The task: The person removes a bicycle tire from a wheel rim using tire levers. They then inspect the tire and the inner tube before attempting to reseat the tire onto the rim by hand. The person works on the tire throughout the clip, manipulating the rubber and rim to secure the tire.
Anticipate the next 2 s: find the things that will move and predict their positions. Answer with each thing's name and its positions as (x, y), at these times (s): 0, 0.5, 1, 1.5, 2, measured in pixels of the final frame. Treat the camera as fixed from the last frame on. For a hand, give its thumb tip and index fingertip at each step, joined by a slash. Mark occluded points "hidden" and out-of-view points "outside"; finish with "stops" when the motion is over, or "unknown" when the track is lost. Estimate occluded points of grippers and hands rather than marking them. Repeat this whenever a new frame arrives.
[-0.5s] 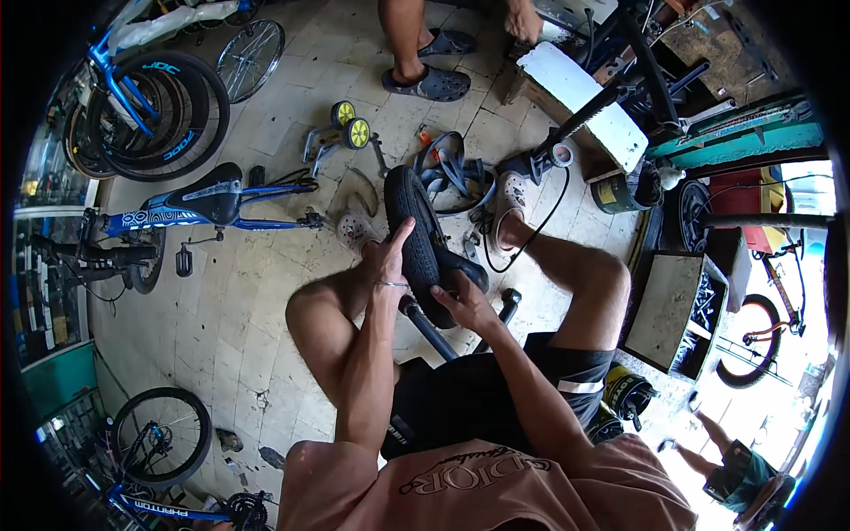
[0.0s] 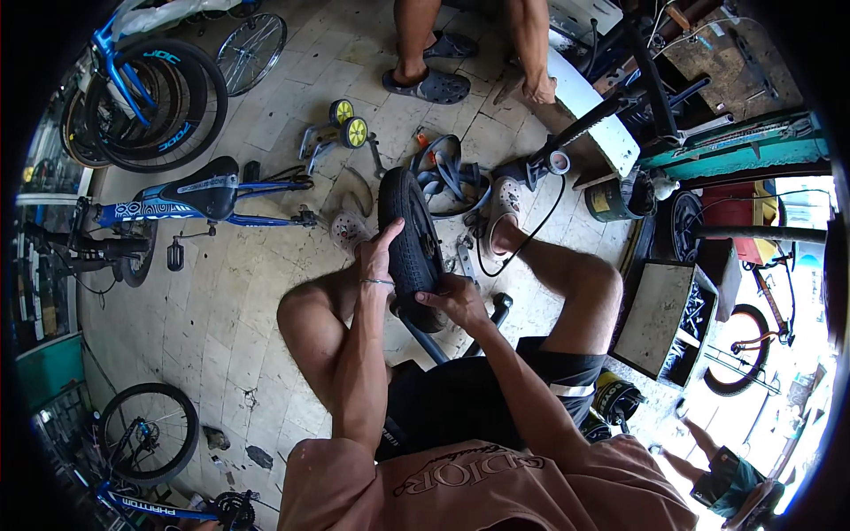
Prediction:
small wheel with black tire: (412, 248) (419, 241) (429, 229) (426, 211) (431, 243)
left hand: (398, 221)/(401, 225) (396, 223)/(396, 236) (390, 234)/(395, 234) (434, 223)/(421, 216) (424, 211)/(416, 209)
right hand: (420, 300)/(434, 288) (424, 282)/(444, 272) (449, 229)/(436, 233) (436, 260)/(439, 253) (442, 254)/(432, 257)

